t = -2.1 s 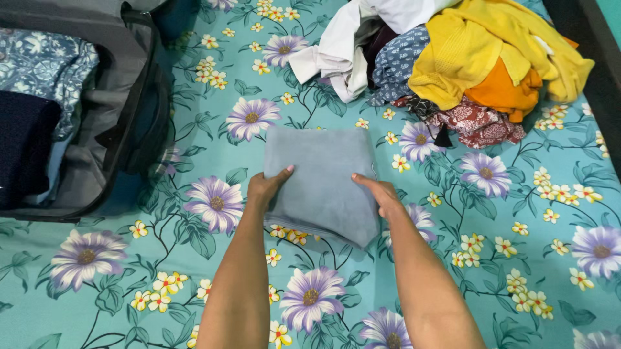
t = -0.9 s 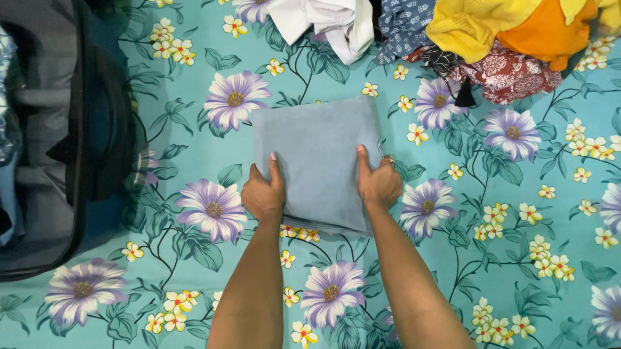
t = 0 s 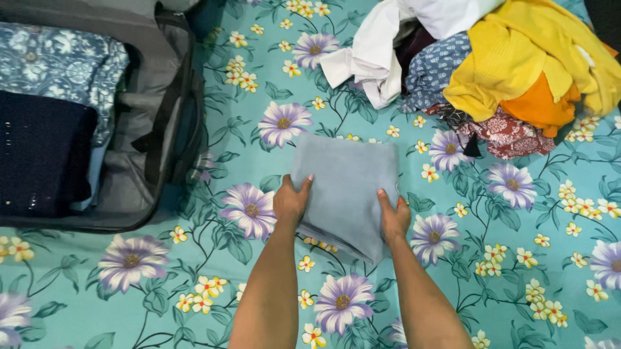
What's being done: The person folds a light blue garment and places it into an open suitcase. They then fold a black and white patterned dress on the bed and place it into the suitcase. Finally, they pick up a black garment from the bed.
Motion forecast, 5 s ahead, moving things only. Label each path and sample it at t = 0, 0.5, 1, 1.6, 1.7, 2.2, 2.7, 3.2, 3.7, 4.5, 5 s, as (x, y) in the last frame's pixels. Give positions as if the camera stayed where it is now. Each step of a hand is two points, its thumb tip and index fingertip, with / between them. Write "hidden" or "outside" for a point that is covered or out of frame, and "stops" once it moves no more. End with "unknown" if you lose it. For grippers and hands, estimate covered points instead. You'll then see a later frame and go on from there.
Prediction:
folded light blue garment: (344, 192) (314, 168) (233, 131) (131, 115) (119, 113) (128, 104) (136, 103) (140, 103) (150, 109) (129, 103) (133, 101)
left hand: (312, 178)/(292, 180) (267, 142)/(247, 134) (154, 104)/(154, 107) (29, 75)/(28, 80) (18, 75)/(19, 81) (39, 70)/(48, 82) (65, 70)/(66, 81) (94, 74)/(84, 35) (119, 67)/(111, 51) (110, 125)/(94, 83) (118, 120)/(99, 81)
right hand: (380, 189)/(400, 194) (354, 174)/(365, 181) (275, 126)/(293, 129) (161, 111)/(198, 117) (142, 109)/(184, 112) (145, 90)/(179, 96) (162, 102)/(174, 84) (152, 88)/(148, 72) (148, 64)/(174, 54) (126, 125)/(141, 95) (127, 122)/(142, 93)

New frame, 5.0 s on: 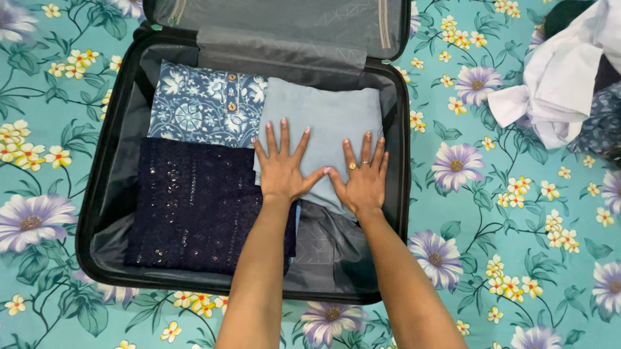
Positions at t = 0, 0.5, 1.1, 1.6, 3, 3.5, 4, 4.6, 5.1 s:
left hand: (329, 171)/(307, 129) (329, 170)/(307, 130) (361, 188)/(338, 144) (423, 199)/(394, 159) (555, 218)/(531, 183) (589, 230)/(566, 196) outside/(596, 205) outside outside/(616, 207)
right hand: (330, 170)/(346, 140) (332, 169)/(351, 141) (373, 193)/(390, 159) (427, 200)/(433, 168) (557, 221)/(562, 192) (597, 232)/(604, 203) outside outside outside

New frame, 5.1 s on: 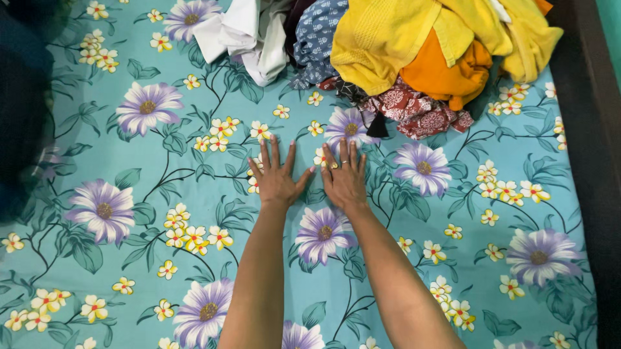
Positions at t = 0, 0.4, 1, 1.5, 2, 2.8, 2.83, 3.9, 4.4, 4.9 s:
black and white patterned dress: (350, 92) (350, 92) (350, 92) (356, 93) (333, 131) (315, 185) (315, 185) (316, 219) (318, 226) (319, 206)
left hand: (314, 169)/(292, 141) (312, 170)/(292, 140) (310, 170)/(291, 142) (310, 167)/(293, 139) (305, 165)/(287, 139) (305, 172)/(286, 140) (305, 173)/(286, 141) (305, 169)/(288, 141) (303, 171)/(290, 143) (310, 173)/(305, 165)
right hand: (322, 167)/(324, 142) (318, 169)/(323, 143) (316, 170)/(323, 145) (340, 97)/(361, 96) (334, 148)/(338, 151) (337, 167)/(335, 178) (338, 157)/(342, 162) (314, 227)/(311, 224) (348, 166)/(356, 161) (307, 212)/(310, 210)

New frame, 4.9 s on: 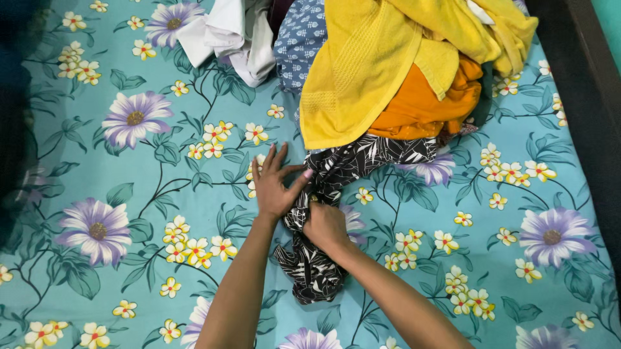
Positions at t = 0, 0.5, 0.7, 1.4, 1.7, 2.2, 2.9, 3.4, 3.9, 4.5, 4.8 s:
black and white patterned dress: (320, 208) (318, 219) (321, 215) (339, 184) (344, 176) (346, 169) (318, 184) (338, 207) (335, 212) (334, 201) (343, 190)
yellow towel: (383, 58) (383, 58) (388, 46) (392, 22) (401, 13) (403, 10) (383, 30) stops
left hand: (308, 176)/(302, 168) (307, 170)/(308, 150) (312, 173)/(317, 158) (344, 133)/(328, 95) (343, 139)/(334, 108) (331, 169)/(324, 144) (283, 129)/(288, 125) (339, 222)/(306, 216) (341, 165)/(334, 153) (343, 173)/(349, 141) (342, 188)/(351, 154)
right hand: (309, 215)/(311, 213) (344, 143)/(343, 121) (376, 103)/(370, 82) (361, 84)/(361, 26) (373, 59)/(371, 21) (383, 73)/(377, 38) (392, 135)/(407, 87) (409, 141)/(399, 108) (388, 126)/(378, 109) (384, 91)/(393, 65) (385, 67)/(400, 41)

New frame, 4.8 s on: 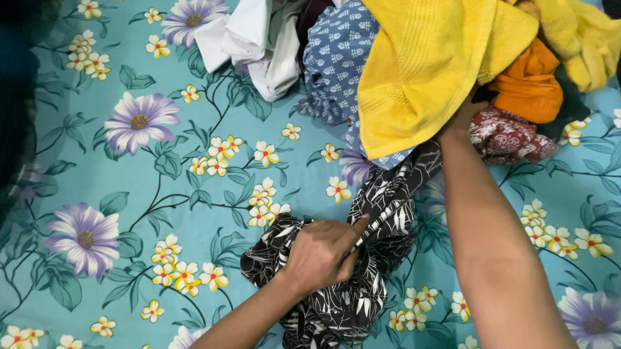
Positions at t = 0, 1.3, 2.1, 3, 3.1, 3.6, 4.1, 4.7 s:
black and white patterned dress: (349, 262) (328, 306) (330, 295) (322, 294) (314, 296) (313, 290) (312, 250) (294, 242)
left hand: (350, 250)/(366, 216) (359, 186)/(363, 169) (353, 241)/(359, 194) (325, 206)/(316, 174) (311, 190)/(293, 163) (296, 257)/(270, 203) (240, 175)/(248, 172) (270, 206)/(252, 199)
right hand: (424, 96)/(447, 69) (350, 257)/(348, 253) (392, 133)/(379, 110) (343, 195)/(345, 170) (337, 205)/(337, 181) (359, 244)/(357, 218) (385, 244)/(383, 220) (311, 306)/(340, 253)

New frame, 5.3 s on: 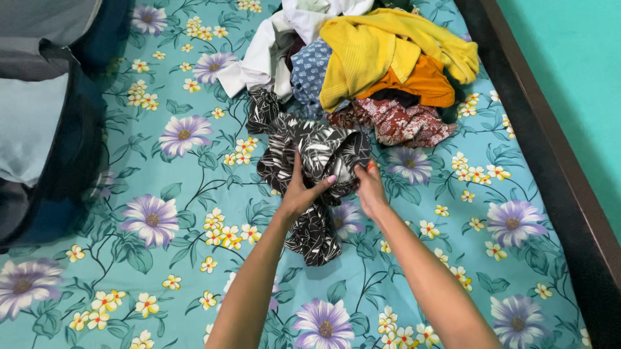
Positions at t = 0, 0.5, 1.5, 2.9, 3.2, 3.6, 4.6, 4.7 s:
black and white patterned dress: (312, 170) (303, 171) (287, 178) (275, 211) (296, 199) (326, 135) (311, 106) (277, 120)
left hand: (332, 182)/(294, 150) (273, 138)/(264, 127) (267, 188)/(240, 176) (234, 111)/(222, 107) (281, 113)/(276, 112) (238, 73)/(218, 35) outside outside
right hand: (354, 167)/(356, 155) (379, 170)/(373, 131) (297, 155)/(287, 137) (320, 209)/(316, 194) (375, 198)/(374, 181) (467, 129)/(475, 98) (468, 81)/(471, 31) (385, 130)/(378, 95)

